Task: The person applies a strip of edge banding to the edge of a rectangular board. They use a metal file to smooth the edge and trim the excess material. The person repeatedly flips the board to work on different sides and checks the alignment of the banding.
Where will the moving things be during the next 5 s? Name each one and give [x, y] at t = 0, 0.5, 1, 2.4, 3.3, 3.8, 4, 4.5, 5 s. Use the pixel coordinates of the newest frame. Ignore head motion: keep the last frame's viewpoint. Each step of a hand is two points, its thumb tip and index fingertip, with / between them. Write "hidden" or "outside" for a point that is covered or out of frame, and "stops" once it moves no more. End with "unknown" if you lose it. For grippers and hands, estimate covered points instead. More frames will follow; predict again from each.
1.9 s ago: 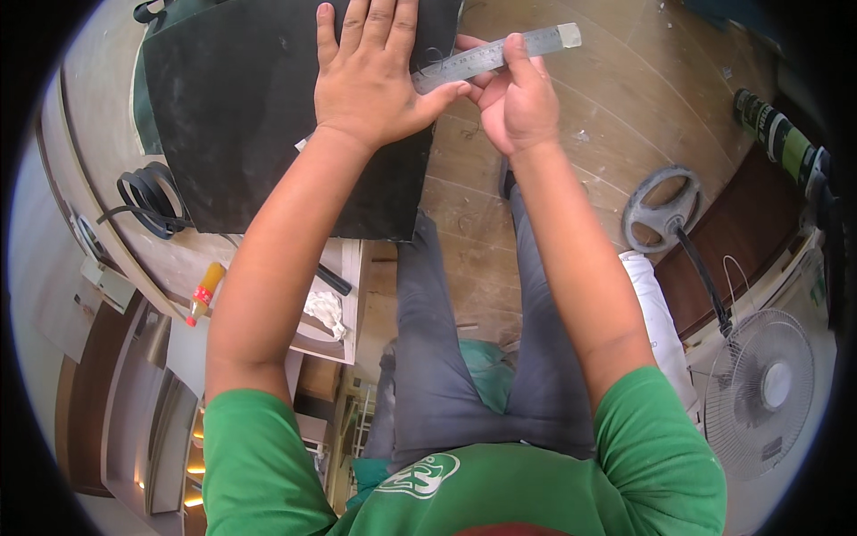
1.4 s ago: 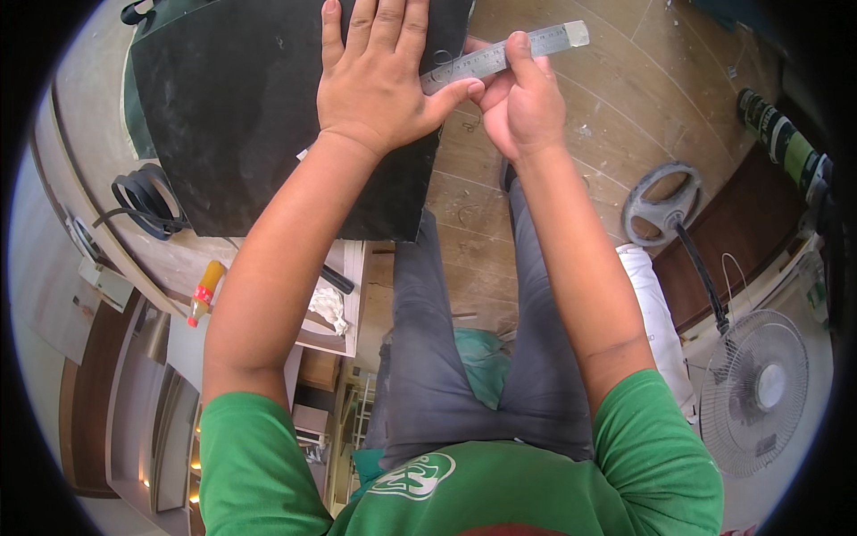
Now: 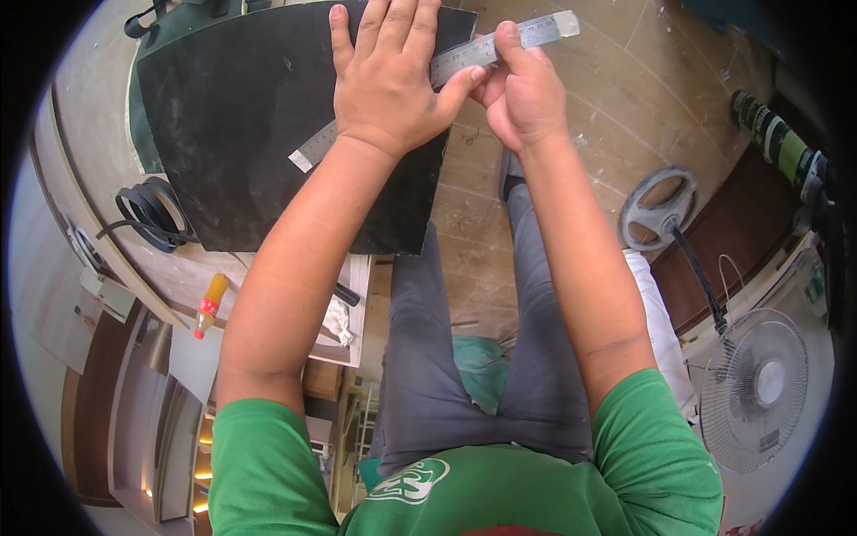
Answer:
long flat metal file: [434, 72] [427, 67] [433, 58] [410, 62] [427, 60] [431, 58] [500, 127] [614, 238] [522, 92]
left hand: [469, 69]/outside [465, 68]/outside [468, 57]/outside [459, 61]/outside [473, 44]/outside [436, 30]/outside [408, 22]/outside [485, 218]/[524, 175] [283, 85]/[232, 59]
right hand: [509, 22]/[486, 31] [518, 14]/[489, 22] [531, 9]/[510, 8] [496, 8]/[475, 12] outside outside [620, 69]/[567, 54] [669, 158]/[646, 160] [478, 8]/[480, 16]

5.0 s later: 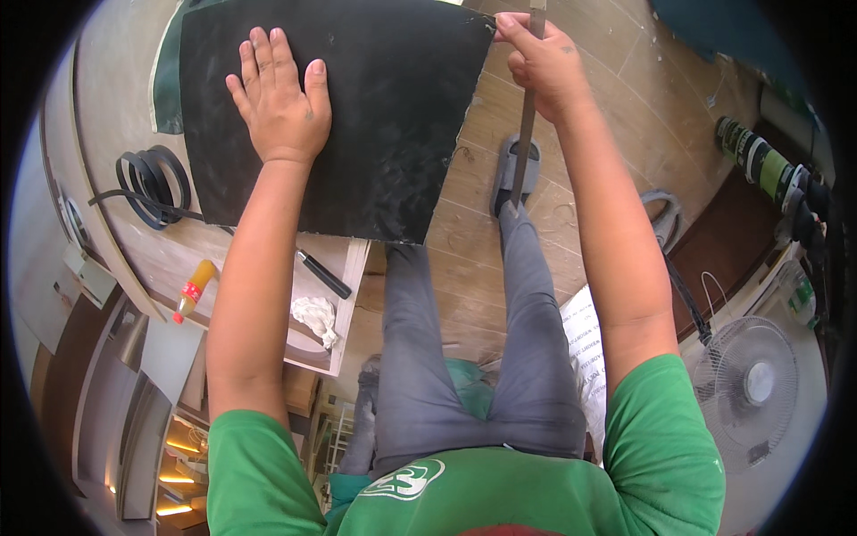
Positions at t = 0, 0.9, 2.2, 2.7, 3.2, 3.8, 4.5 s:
long flat metal file: [530, 96] [506, 106] [576, 85] [575, 91] [535, 27] [580, 58] [533, 147]
right hand: [501, 20]/[500, 28] [487, 10]/[498, 34] [524, 32]/[532, 39] [545, 25]/[547, 40] [486, 8]/[493, 6] [537, 6]/[544, 15] [504, 57]/[513, 78]

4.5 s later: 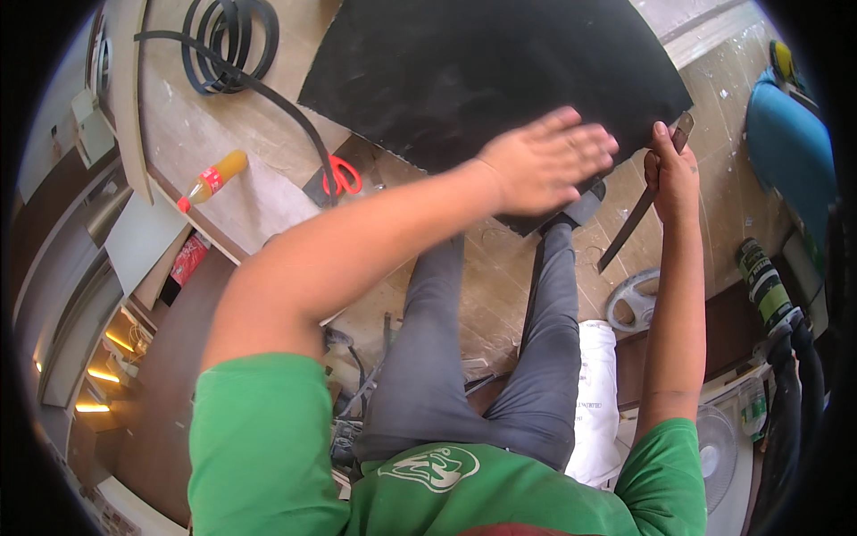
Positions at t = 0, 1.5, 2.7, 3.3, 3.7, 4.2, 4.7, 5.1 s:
black laminated plywood board: [493, 78] [499, 69] [537, 162] [636, 209] [561, 98] [547, 50] [524, 37] [541, 46]
long flat metal file: [645, 201] [640, 202] [695, 246] [663, 340] [643, 266] [615, 228] [604, 210] [625, 238]
left hand: [571, 188]/[603, 151] [410, 333]/[405, 321] [285, 209]/[338, 123] [702, 154]/[557, 99] outside outside outside [563, 0]/[546, 0]
right hand: [661, 122]/[657, 140] [659, 123]/[651, 149] [683, 206]/[671, 201] [648, 291]/[639, 300] [650, 229]/[646, 215] [620, 156]/[617, 172] [617, 133]/[605, 146] [678, 162]/[641, 160]

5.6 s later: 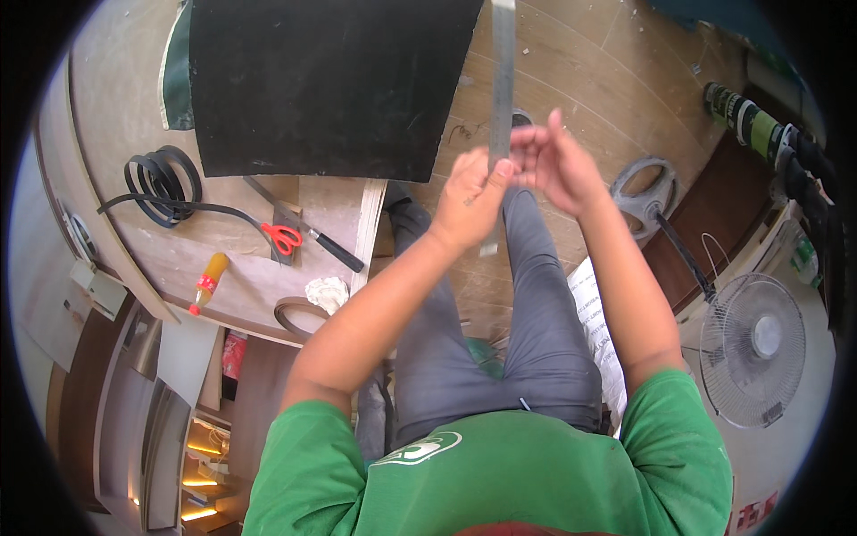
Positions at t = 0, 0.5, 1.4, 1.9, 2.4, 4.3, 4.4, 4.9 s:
long flat metal file: [499, 121] [499, 96] [463, 85] [464, 87] [445, 86] [506, 8] [506, 8] [531, 55]
left hand: [509, 166]/[512, 167] [454, 118]/[447, 71] [418, 104]/[441, 50] [416, 103]/[442, 49] [414, 106]/[439, 57] [418, 107]/[436, 45] [419, 108]/[438, 45] [426, 105]/[445, 47]
right hand: [547, 119]/[508, 133] [498, 157]/[485, 159] [469, 111]/[475, 130] [468, 111]/[478, 136] [441, 118]/[447, 121] [491, 4]/[496, 7] [493, 1]/[499, 4] [520, 58]/[524, 64]

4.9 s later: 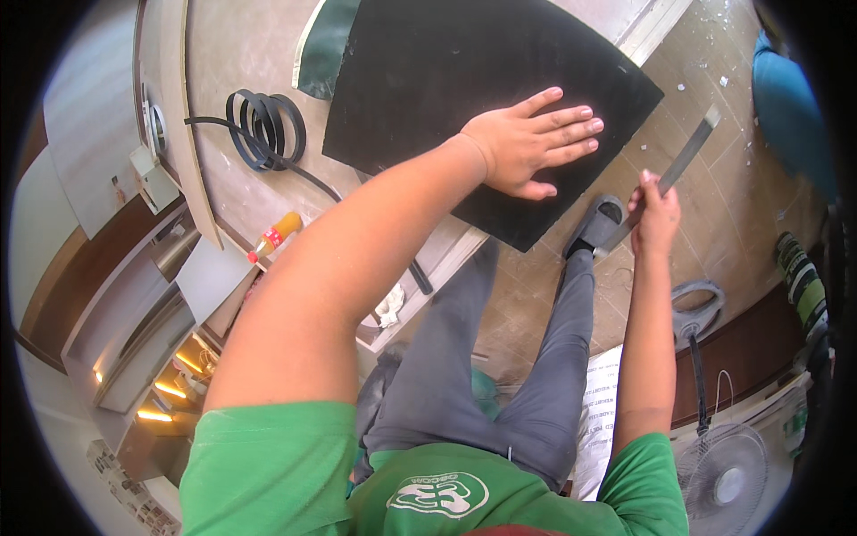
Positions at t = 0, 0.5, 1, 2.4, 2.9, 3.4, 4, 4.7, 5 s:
long flat metal file: [659, 188] [636, 235] [665, 263] [430, 202] [431, 211] stops
black edge banding strip: [295, 167] [295, 167] [295, 167] [295, 167] [295, 167] [248, 214] [248, 355] outside hidden
left hand: [554, 188]/[593, 143] [557, 186]/[597, 144] [570, 173]/[601, 131] [481, 365]/[483, 344] [484, 365]/[486, 345] [486, 361]/[487, 341] [275, 257]/[293, 243] [148, 511]/[166, 518] unknown
right hand: [644, 172]/[644, 176] [620, 248]/[623, 237] [649, 267]/[652, 262] [438, 225]/[438, 191] [445, 203]/[457, 193] [349, 203]/[364, 201] [473, 408]/[466, 384] [669, 456]/[682, 418] unknown

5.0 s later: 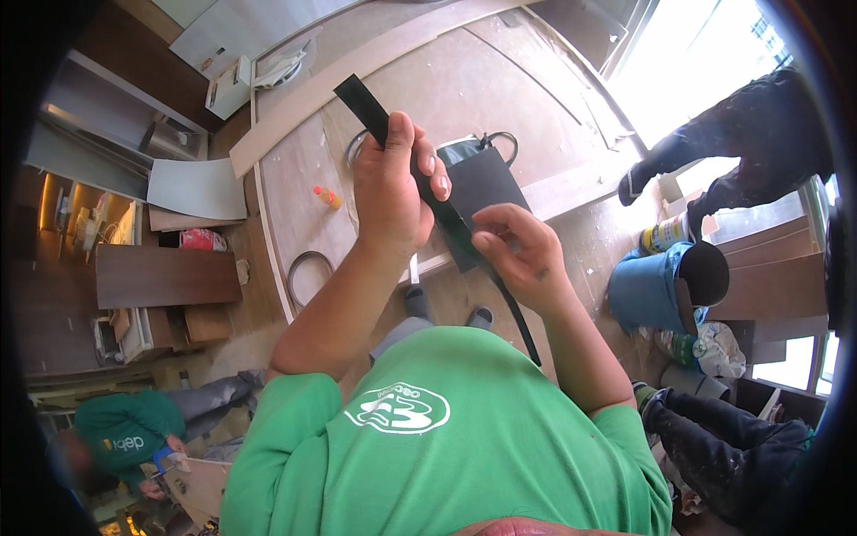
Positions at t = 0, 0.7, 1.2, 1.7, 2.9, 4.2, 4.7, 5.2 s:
black laminated plywood board: [482, 198] [482, 198] [482, 198] [482, 198] [482, 209] [566, 145] [590, 97] [632, 109]
black edge banding strip: [462, 241] [477, 242] [475, 241] [584, 284] [588, 286] [626, 60] [746, 48] hidden
left hand: [393, 112]/[415, 136] [387, 96]/[416, 125] [391, 86]/[429, 125] [411, 269]/[406, 258] [468, 233]/[462, 240] [494, 158]/[481, 147] [352, 151]/[359, 166] [558, 72]/[512, 44]
right hand: [484, 237]/[486, 224] [547, 206]/[545, 220] [493, 255]/[483, 285] [578, 291]/[566, 309] [597, 319]/[600, 325] [618, 135]/[612, 111] [728, 109]/[715, 73] [756, 158]/[733, 115]

